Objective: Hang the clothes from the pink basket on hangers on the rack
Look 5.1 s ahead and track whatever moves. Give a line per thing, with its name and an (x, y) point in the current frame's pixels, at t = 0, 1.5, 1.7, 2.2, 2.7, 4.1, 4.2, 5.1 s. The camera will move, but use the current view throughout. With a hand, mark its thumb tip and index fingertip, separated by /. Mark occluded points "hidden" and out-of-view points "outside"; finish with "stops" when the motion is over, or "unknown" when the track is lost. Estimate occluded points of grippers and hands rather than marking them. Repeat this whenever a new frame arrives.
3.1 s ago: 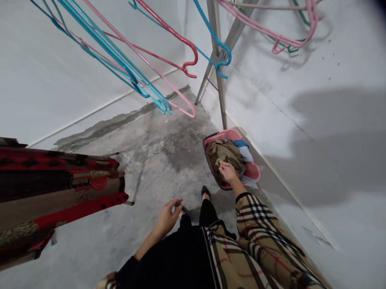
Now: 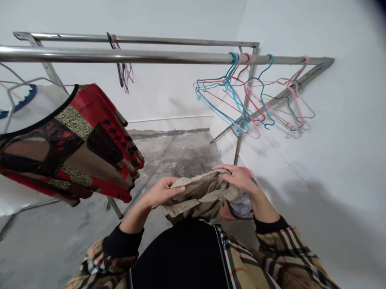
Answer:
olive green shirt: (198, 197) (165, 179) (167, 182) (171, 193) (172, 197) (182, 191) (184, 191) (177, 178)
teal blue hanger: (222, 98) (208, 176) (192, 179) (188, 175) (185, 174) (184, 179) (190, 176) (183, 168)
left hand: (187, 187)/(188, 188) (150, 157)/(153, 161) (169, 163)/(169, 167) (173, 176)/(169, 181) (174, 179)/(169, 185) (168, 189)/(168, 176) (158, 188)/(160, 173) (187, 189)/(187, 182)
right hand: (220, 175)/(214, 170) (245, 189)/(238, 185) (223, 189)/(215, 186) (214, 175)/(214, 169) (201, 179)/(198, 177) (203, 181)/(199, 180) (209, 178)/(204, 176) (199, 181)/(195, 176)

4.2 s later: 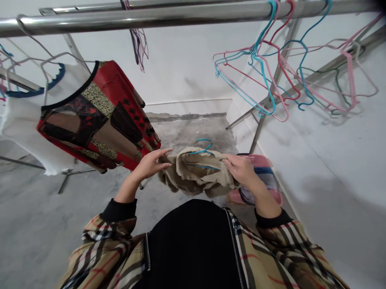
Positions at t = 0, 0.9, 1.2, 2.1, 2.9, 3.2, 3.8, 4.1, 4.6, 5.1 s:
olive green shirt: (196, 172) (189, 159) (180, 151) (132, 114) (143, 138) stops
teal blue hanger: (202, 157) (195, 149) (181, 147) (90, 46) hidden hidden hidden hidden hidden hidden
light grey shirt: (250, 193) (250, 193) (250, 193) (250, 193) (250, 193) (250, 193) (249, 183) (249, 178) (250, 176) (257, 180)
left hand: (172, 164)/(173, 152) (199, 167)/(199, 161) (197, 160)/(195, 155) (105, 67)/(106, 73) (215, 173)/(215, 169) (217, 185)/(217, 183) (217, 186)/(216, 186) (221, 187)/(220, 186) (219, 189)/(217, 189) unknown
right hand: (222, 160)/(217, 158) (211, 162)/(208, 157) (195, 172)/(199, 151) (228, 183)/(228, 175) (246, 188)/(248, 187) (242, 181)/(243, 179) unknown

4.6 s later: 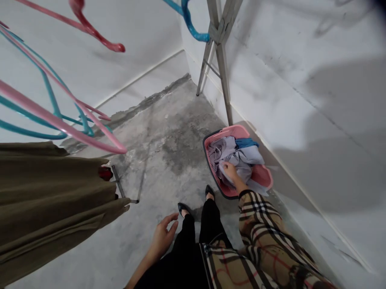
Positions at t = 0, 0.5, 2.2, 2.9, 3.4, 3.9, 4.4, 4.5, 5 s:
light grey shirt: (230, 159) (221, 193) outside (87, 259) outside outside outside outside outside
right hand: (221, 165)/(221, 163) (209, 223)/(203, 224) unknown

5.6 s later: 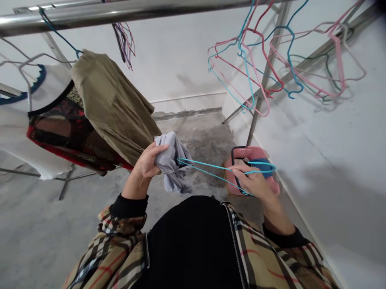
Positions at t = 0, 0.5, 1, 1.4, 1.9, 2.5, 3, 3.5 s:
light grey shirt: (174, 161) (189, 170) (197, 166) (189, 168) (190, 167) (196, 164) (197, 158) (187, 155)
turquoise hanger: (220, 171) (209, 165) (213, 154) (212, 150) (189, 149) (184, 146) (182, 143) (173, 111)
left hand: (170, 146)/(170, 143) (191, 165)/(188, 169) (181, 154)/(184, 156) (183, 152)/(186, 152) (161, 153)/(160, 151) (161, 152)/(160, 151) (158, 141)/(158, 142) (155, 134)/(147, 119)
right hand: (233, 170)/(226, 170) (209, 159)/(206, 162) (227, 155)/(229, 150) (206, 168)/(208, 165) (231, 157)/(226, 158) (231, 168)/(226, 159) (228, 158)/(224, 163) (210, 135)/(205, 135)

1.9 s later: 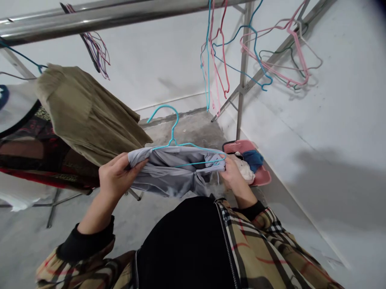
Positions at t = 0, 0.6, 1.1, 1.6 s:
light grey shirt: (178, 170) (182, 166) (183, 160) (172, 159)
turquoise hanger: (175, 153) (168, 150) (164, 147) (147, 117)
left hand: (145, 161)/(143, 159) (146, 159)/(145, 159) (142, 149)/(142, 150) (137, 142)/(126, 128)
right hand: (219, 154)/(214, 155) (217, 165)/(211, 157) (212, 156)/(210, 161) (190, 136)/(186, 137)

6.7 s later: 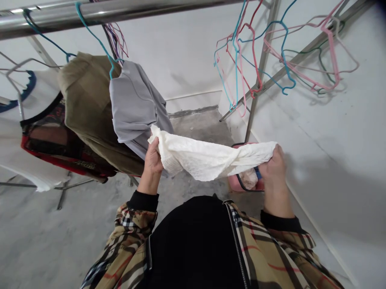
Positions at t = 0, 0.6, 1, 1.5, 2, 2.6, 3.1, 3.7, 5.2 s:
white garment: (211, 158) (191, 169) (210, 164) (208, 157) (221, 167) (211, 168) (201, 155) (207, 156) (196, 174)
left hand: (159, 136)/(161, 134) (188, 148)/(192, 148) (186, 148)/(193, 146) (184, 154)/(187, 149) (211, 172)/(215, 158) (203, 144)/(201, 142) (173, 134)/(176, 127) (179, 144)/(180, 144) (207, 156)/(205, 154)
right hand: (274, 145)/(263, 143) (208, 156)/(205, 141) (230, 141)/(225, 140) (245, 136)/(241, 134) (231, 143)/(228, 141) (224, 152)/(218, 144) (234, 155)/(232, 151) (237, 139)/(236, 136) (203, 160)/(200, 160)

